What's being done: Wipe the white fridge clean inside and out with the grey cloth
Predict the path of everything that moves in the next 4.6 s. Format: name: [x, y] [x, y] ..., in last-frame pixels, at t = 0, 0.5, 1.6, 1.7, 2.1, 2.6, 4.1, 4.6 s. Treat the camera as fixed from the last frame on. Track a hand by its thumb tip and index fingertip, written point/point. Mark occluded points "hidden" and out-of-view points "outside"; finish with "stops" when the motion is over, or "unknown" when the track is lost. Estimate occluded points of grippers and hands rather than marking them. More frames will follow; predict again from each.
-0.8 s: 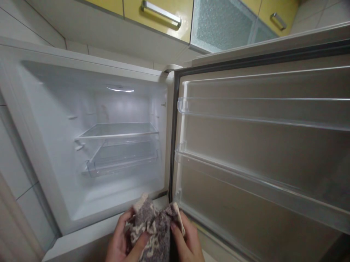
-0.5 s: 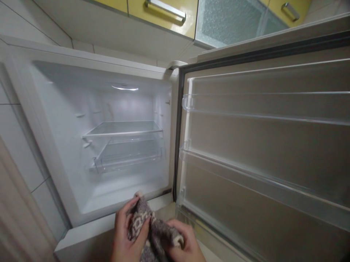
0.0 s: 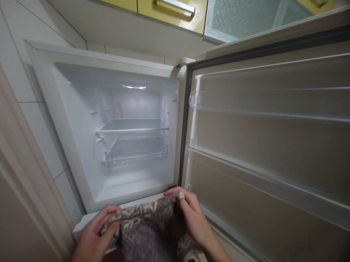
grey patterned cloth: [150, 231] [133, 225] [129, 216] [131, 216] [140, 215] [143, 236] [159, 229] [219, 163]
right hand: [176, 192]/[165, 195] [179, 190]/[172, 181] [123, 248]/[124, 223] [121, 253]/[128, 214] [142, 232]/[137, 216] [152, 222]/[142, 230] [182, 233]/[168, 211] [248, 139]/[242, 138]

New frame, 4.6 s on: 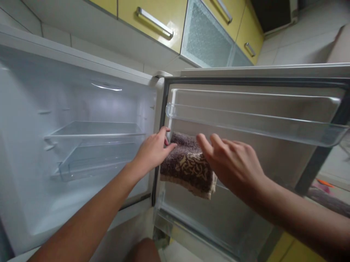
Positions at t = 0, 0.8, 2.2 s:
grey patterned cloth: [189, 166] [218, 175] [207, 164]
left hand: [174, 142]/[170, 130] [167, 152]/[167, 159] [169, 156]/[171, 157]
right hand: [209, 145]/[205, 144] [214, 184]/[212, 173] [189, 156]/[204, 163]

